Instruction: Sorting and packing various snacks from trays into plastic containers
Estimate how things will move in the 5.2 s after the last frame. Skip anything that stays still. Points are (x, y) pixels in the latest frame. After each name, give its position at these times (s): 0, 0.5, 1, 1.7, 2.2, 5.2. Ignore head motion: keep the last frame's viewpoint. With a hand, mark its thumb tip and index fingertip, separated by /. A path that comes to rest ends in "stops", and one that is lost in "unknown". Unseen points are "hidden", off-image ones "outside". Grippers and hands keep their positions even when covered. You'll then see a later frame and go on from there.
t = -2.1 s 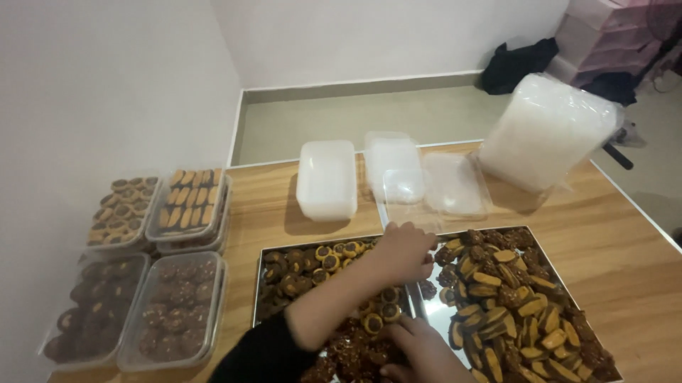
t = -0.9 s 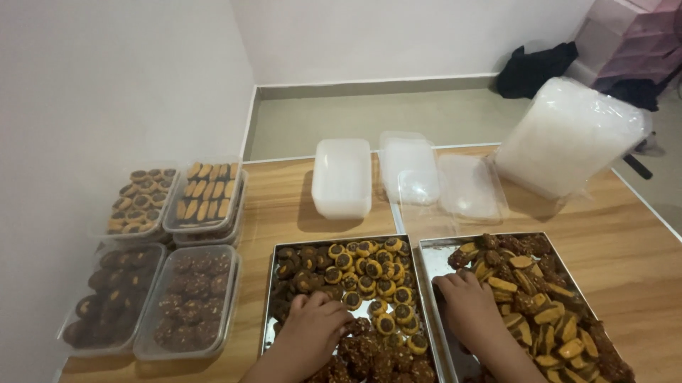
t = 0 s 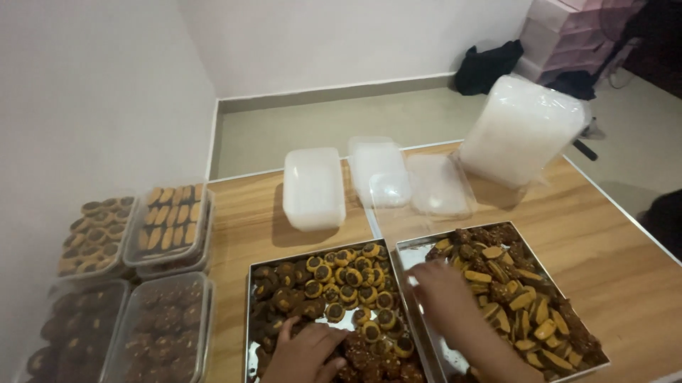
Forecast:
chocolate nut cluster cookie: (438, 277) (431, 276) (370, 349) hidden hidden hidden
left hand: (345, 356)/(347, 335) (346, 361)/(349, 328) (343, 362)/(347, 344) (410, 276)/(412, 272) (439, 258)/(450, 249) unknown
right hand: (416, 293)/(404, 280) (429, 284)/(422, 274) (386, 378)/(371, 352) (473, 263)/(468, 255) (468, 278)/(465, 255) (463, 237)/(475, 226)

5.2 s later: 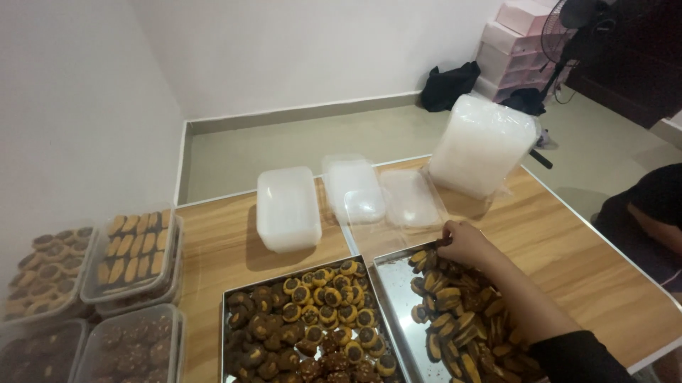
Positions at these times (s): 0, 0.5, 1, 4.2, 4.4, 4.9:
chocolate nut cluster cookie: (443, 242) (441, 240) (347, 362) hidden hidden hidden
chocolate nut cluster cookie: hidden hidden hidden (476, 302) (478, 307) (487, 315)
right hand: (435, 252)/(445, 240) (438, 251)/(445, 235) (353, 375)/(333, 363) (476, 318)/(468, 306) (476, 322)/(469, 307) (475, 325)/(472, 312)

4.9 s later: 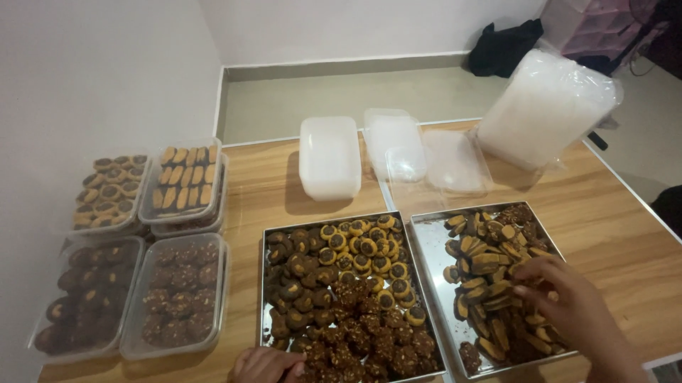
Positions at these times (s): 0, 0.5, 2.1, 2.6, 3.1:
chocolate nut cluster cookie: (530, 285) (413, 313) hidden hidden hidden
chocolate nut cluster cookie: hidden hidden (526, 235) (535, 229) (387, 345)
right hand: (514, 293)/(513, 281) (413, 322)/(412, 311) (512, 245)/(513, 230) (532, 239)/(529, 227) (386, 363)/(381, 336)

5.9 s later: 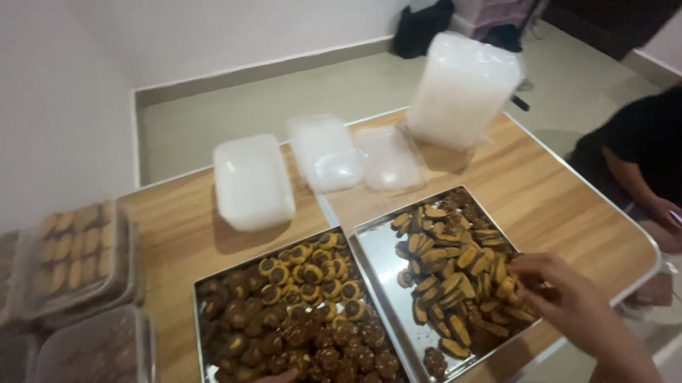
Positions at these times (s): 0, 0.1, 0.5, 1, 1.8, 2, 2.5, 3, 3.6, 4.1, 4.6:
chocolate nut cluster cookie: (530, 281) (477, 308) (334, 373) outside hidden hidden hidden hidden hidden hidden hidden
chocolate nut cluster cookie: hidden hidden hidden hidden hidden hidden (455, 216) (456, 210) (451, 211) (354, 356) outside
right hand: (520, 295)/(510, 273) (473, 322)/(458, 301) outside/(307, 363) outside/(310, 318) (347, 354)/(344, 332) (413, 301)/(400, 284) (445, 230)/(450, 221) (454, 222)/(447, 209) (446, 224)/(446, 209) (358, 366)/(346, 359) outside

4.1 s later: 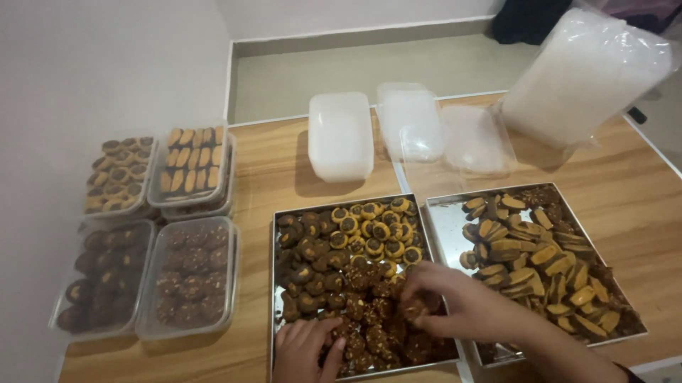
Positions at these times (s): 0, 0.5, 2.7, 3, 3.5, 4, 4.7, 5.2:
chocolate nut cluster cookie: (416, 310) (374, 330) hidden hidden hidden hidden hidden hidden
chocolate nut cluster cookie: hidden hidden (492, 234) (405, 304) (391, 324) hidden hidden hidden
left hand: (341, 334)/(344, 322) (342, 340)/(341, 319) (356, 335)/(351, 306) (384, 334)/(384, 302) (397, 346)/(386, 312) (374, 316)/(358, 291) (342, 303)/(340, 287) (347, 307)/(346, 296)
right hand: (417, 320)/(408, 309) (377, 347)/(373, 325) (492, 241)/(488, 218) (414, 318)/(397, 260) (396, 329)/(375, 275) (411, 336)/(392, 294) (545, 204)/(545, 200) (541, 202)/(538, 203)

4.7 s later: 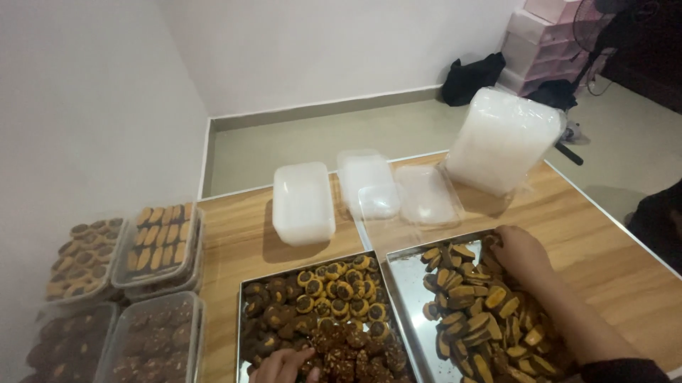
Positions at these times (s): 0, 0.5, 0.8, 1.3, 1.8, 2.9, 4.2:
chocolate nut cluster cookie: hidden hidden hidden (490, 237) (502, 239) (380, 344) hidden
chocolate nut cluster cookie: hidden hidden hidden hidden hidden (494, 279) (519, 265)
left hand: (317, 364)/(315, 347) (322, 368)/(322, 356) (322, 367)/(323, 359) (317, 369)/(320, 359) (316, 368)/(321, 361) (268, 381)/(274, 369) unknown
right hand: (496, 244)/(497, 241) (494, 243)/(493, 244) (494, 244)/(494, 245) (489, 243)/(495, 249) (496, 248)/(499, 239) (389, 357)/(386, 340) (527, 264)/(516, 256)

